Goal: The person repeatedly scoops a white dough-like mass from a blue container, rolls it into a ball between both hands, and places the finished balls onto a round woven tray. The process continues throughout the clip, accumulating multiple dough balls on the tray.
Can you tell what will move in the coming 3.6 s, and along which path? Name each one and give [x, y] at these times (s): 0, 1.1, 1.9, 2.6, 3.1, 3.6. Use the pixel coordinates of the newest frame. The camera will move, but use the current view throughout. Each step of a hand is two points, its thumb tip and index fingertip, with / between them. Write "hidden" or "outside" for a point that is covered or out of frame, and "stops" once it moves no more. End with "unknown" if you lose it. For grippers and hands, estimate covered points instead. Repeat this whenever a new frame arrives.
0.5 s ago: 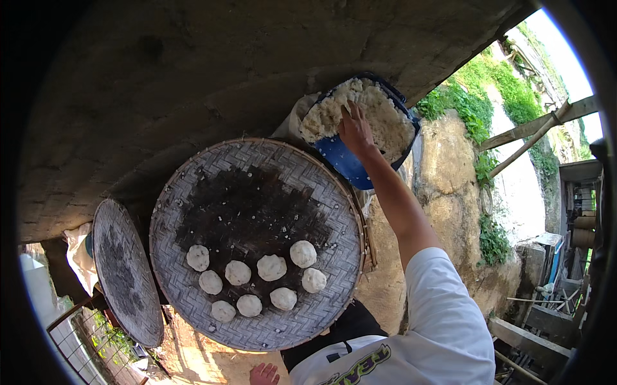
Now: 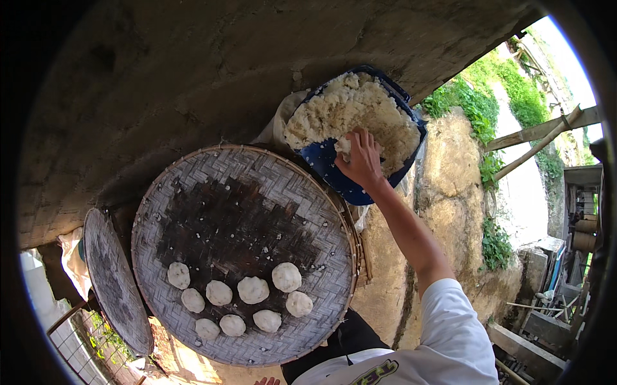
lump of white dough: [343, 146] [349, 143] [340, 152] [341, 156] [335, 162] [348, 178]
left hand: [256, 382]/[266, 376] [249, 374]/[260, 369] [257, 377]/[267, 372] [258, 376]/[267, 370] [242, 363]/[251, 358] [226, 314]/[241, 297]
right hand: [344, 151]/[348, 133] [342, 148]/[355, 124] [346, 136]/[350, 121] [334, 148]/[343, 134] [328, 167]/[333, 156] [377, 164]/[354, 154]

